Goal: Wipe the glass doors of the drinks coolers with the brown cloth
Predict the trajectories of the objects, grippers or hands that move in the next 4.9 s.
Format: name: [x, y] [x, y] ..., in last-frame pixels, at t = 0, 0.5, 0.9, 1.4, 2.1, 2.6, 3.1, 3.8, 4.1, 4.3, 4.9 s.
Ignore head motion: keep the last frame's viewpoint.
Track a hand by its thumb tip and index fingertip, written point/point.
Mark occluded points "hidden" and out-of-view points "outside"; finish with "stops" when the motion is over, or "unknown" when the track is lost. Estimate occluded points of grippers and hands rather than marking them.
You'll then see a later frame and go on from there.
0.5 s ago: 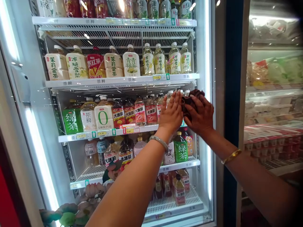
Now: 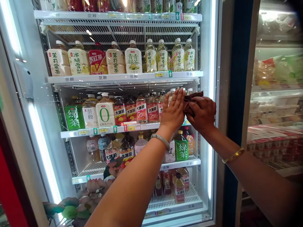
brown cloth: [192, 102] [187, 99] [180, 105] [163, 110] [146, 94] [140, 100] [126, 106] [124, 97] [115, 114] [121, 97] [118, 106]
left hand: [182, 108]/[187, 91] [179, 107]/[180, 91] [158, 108]/[156, 89] [155, 110]/[152, 93] [135, 112]/[134, 97] [135, 113]/[133, 97] [118, 113]/[114, 96] [114, 115]/[115, 99] [111, 115]/[110, 100] [108, 115]/[104, 100] [107, 115]/[103, 100]
right hand: [189, 108]/[190, 104] [185, 105]/[184, 100] [175, 107]/[175, 103] [161, 112]/[161, 107] [142, 99]/[140, 94] [137, 104]/[136, 97] [123, 108]/[123, 103] [121, 103]/[123, 97] [114, 117]/[113, 112] [117, 103]/[119, 96] [115, 111]/[116, 105]

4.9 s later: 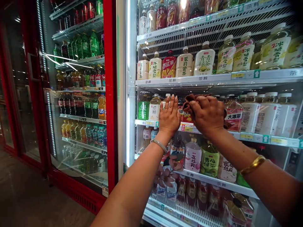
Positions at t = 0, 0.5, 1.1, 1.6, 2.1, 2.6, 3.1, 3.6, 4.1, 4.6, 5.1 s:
brown cloth: [192, 105] [195, 102] [189, 106] [190, 110] [191, 112] [193, 109] [191, 104] [177, 104] [160, 99] [157, 100] [173, 109]
left hand: [178, 111]/[176, 98] [178, 111]/[176, 98] [177, 111]/[176, 98] [177, 111]/[176, 98] [176, 111]/[177, 97] [176, 111]/[177, 98] [173, 113]/[174, 100] [153, 112]/[152, 99] [150, 113]/[149, 101] [148, 114]/[148, 102] [149, 114]/[147, 102]
right hand: [189, 109]/[189, 103] [193, 106]/[193, 100] [187, 111]/[186, 106] [187, 115]/[187, 109] [187, 116]/[188, 111] [190, 114]/[191, 109] [188, 109]/[187, 104] [173, 109]/[172, 105] [157, 104]/[157, 102] [153, 109]/[153, 104] [168, 118]/[167, 114]

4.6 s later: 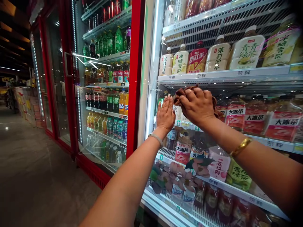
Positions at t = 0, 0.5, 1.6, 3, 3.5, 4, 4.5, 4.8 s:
brown cloth: [185, 96] [205, 106] [220, 156] [257, 169] [233, 162] [258, 170] [282, 175] [259, 174]
left hand: [172, 110]/[173, 98] [172, 111]/[172, 98] [185, 158]/[186, 148] [205, 162]/[206, 150] [208, 163]/[209, 150] [230, 180]/[232, 164] [233, 180]/[235, 164] [229, 177]/[233, 163]
right hand: [180, 106]/[179, 100] [198, 116]/[197, 112] [210, 159]/[212, 155] [246, 181]/[252, 169] [228, 177]/[228, 170] [249, 183]/[251, 174] [269, 188]/[273, 176] [258, 190]/[253, 177]

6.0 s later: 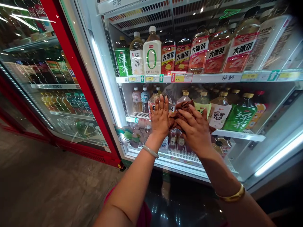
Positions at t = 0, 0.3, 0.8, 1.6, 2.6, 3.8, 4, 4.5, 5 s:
brown cloth: [185, 112] [212, 104] [214, 106] [216, 107] [231, 107] [248, 108] [218, 111] [229, 106] [253, 108]
left hand: [170, 112]/[166, 97] [171, 112]/[167, 97] [172, 111]/[166, 97] [174, 112]/[167, 98] [196, 117]/[196, 100] [202, 118]/[201, 101] [202, 119]/[201, 101] [203, 120]/[203, 103] [206, 124]/[208, 106]
right hand: [184, 125]/[178, 120] [206, 116]/[203, 108] [208, 119]/[207, 112] [209, 118]/[208, 110] [227, 118]/[223, 110] [239, 119]/[240, 109] [219, 121]/[214, 115] [225, 120]/[222, 111] [245, 117]/[248, 107]

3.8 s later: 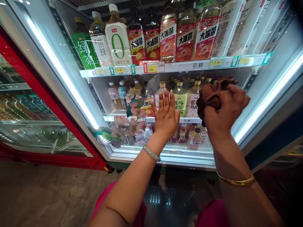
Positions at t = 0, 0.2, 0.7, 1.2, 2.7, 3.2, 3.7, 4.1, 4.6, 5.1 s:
brown cloth: [213, 95] [189, 101] [197, 95] [217, 95] [204, 109] [209, 106] [220, 110] [228, 113] [217, 124] [195, 124]
left hand: [176, 109]/[172, 92] [176, 110]/[172, 92] [178, 111]/[175, 94] [180, 114]/[180, 96] [185, 114]/[183, 97] [190, 115]/[189, 97] [198, 116]/[197, 96] [194, 124]/[196, 106] [186, 137]/[191, 121] [184, 133]/[184, 118]
right hand: [207, 107]/[207, 97] [190, 110]/[186, 105] [195, 109]/[192, 100] [212, 104]/[213, 94] [202, 119]/[201, 112] [206, 119]/[209, 105] unknown

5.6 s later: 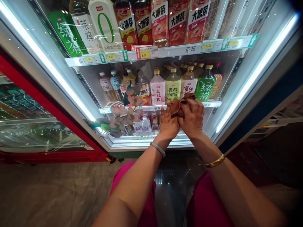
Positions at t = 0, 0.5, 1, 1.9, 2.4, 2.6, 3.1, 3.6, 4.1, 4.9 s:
brown cloth: [181, 106] [185, 101] [186, 103] [179, 97] [167, 85] [172, 88] [158, 80] [147, 77] [161, 93] [167, 87]
left hand: [177, 117]/[178, 103] [170, 115]/[169, 101] [165, 118]/[166, 103] [173, 105]/[176, 90] [162, 94]/[163, 75] [169, 96]/[174, 76] [158, 82]/[157, 70] [149, 77]/[147, 68] [169, 101]/[168, 92] [169, 94]/[171, 88]
right hand: [182, 113]/[182, 104] [182, 111]/[183, 101] [183, 110]/[185, 100] [187, 96]/[183, 93] [179, 79]/[180, 62] [179, 80]/[179, 64] [180, 82]/[179, 65] stops

